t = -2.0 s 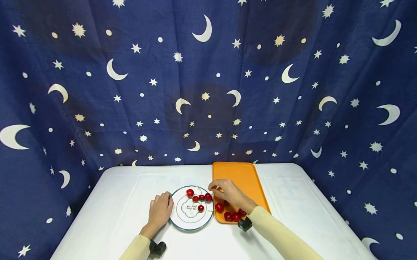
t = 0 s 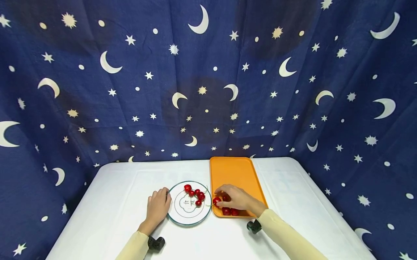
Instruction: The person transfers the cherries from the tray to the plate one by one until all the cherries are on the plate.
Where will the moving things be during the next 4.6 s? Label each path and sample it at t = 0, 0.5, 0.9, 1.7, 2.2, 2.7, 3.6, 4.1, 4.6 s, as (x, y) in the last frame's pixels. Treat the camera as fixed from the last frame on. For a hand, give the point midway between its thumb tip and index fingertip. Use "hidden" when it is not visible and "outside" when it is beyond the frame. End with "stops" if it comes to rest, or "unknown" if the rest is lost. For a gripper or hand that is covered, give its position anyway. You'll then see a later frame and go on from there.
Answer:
red cherry: (217, 201) (217, 200) (218, 197) (219, 193) (219, 192) (220, 192) (214, 191) (207, 192) (203, 195)
right hand: (223, 200) (222, 200) (223, 198) (223, 195) (223, 194) (223, 195) (222, 190) (216, 191) (214, 194)

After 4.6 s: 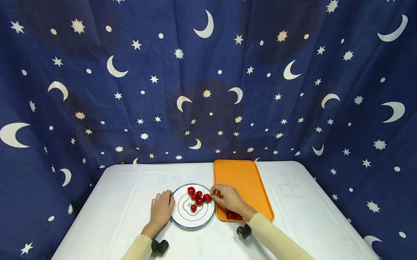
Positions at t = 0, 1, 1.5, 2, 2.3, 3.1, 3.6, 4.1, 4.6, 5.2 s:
red cherry: (230, 214) (230, 214) (230, 214) (230, 212) (229, 210) (229, 205) (229, 203) (228, 201) hidden hidden
right hand: (218, 197) (227, 200) (228, 210) (232, 213) (233, 213) (232, 209) (231, 205) (229, 204) (230, 203) (229, 195)

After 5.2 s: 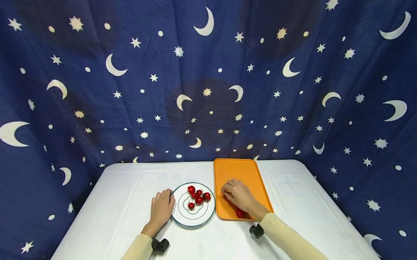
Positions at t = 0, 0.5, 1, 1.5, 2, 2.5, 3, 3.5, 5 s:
red cherry: hidden (218, 193) (213, 196) (209, 199) (207, 201) stops
right hand: (230, 194) (226, 191) (222, 195) (219, 198) (220, 199) (219, 200) (218, 201) (228, 195) (240, 204)

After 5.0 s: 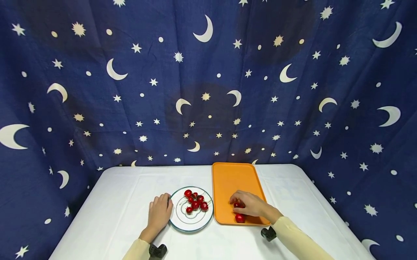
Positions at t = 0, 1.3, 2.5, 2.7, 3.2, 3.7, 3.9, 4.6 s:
small red cherry: (237, 205) (237, 205) (230, 199) (227, 196) (219, 192) (211, 193) (209, 195) (207, 199)
right hand: (238, 208) (245, 202) (244, 199) (241, 197) (232, 194) (224, 194) (222, 195) (220, 198)

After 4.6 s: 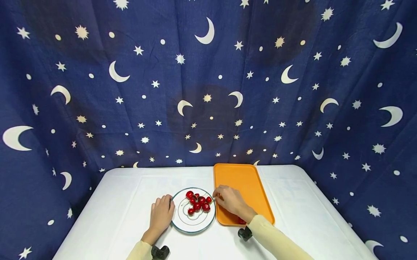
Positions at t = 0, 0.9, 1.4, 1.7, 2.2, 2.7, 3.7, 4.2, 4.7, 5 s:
red cherry: (242, 221) (242, 221) (242, 221) (242, 221) (242, 221) (242, 221) (243, 218) (241, 214) (238, 207) (236, 203)
right hand: (221, 199) (222, 199) (232, 200) (238, 203) (241, 205) (239, 210) (243, 220) (244, 218) (240, 210) (239, 206)

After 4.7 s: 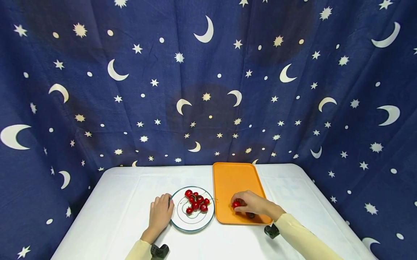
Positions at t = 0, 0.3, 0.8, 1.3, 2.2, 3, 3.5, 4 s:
red cherry: (237, 205) (235, 201) (229, 196) (218, 196) (212, 200) (208, 201) stops
right hand: (239, 209) (238, 205) (232, 199) (222, 198) (215, 203) (212, 204) (210, 204) (218, 197)

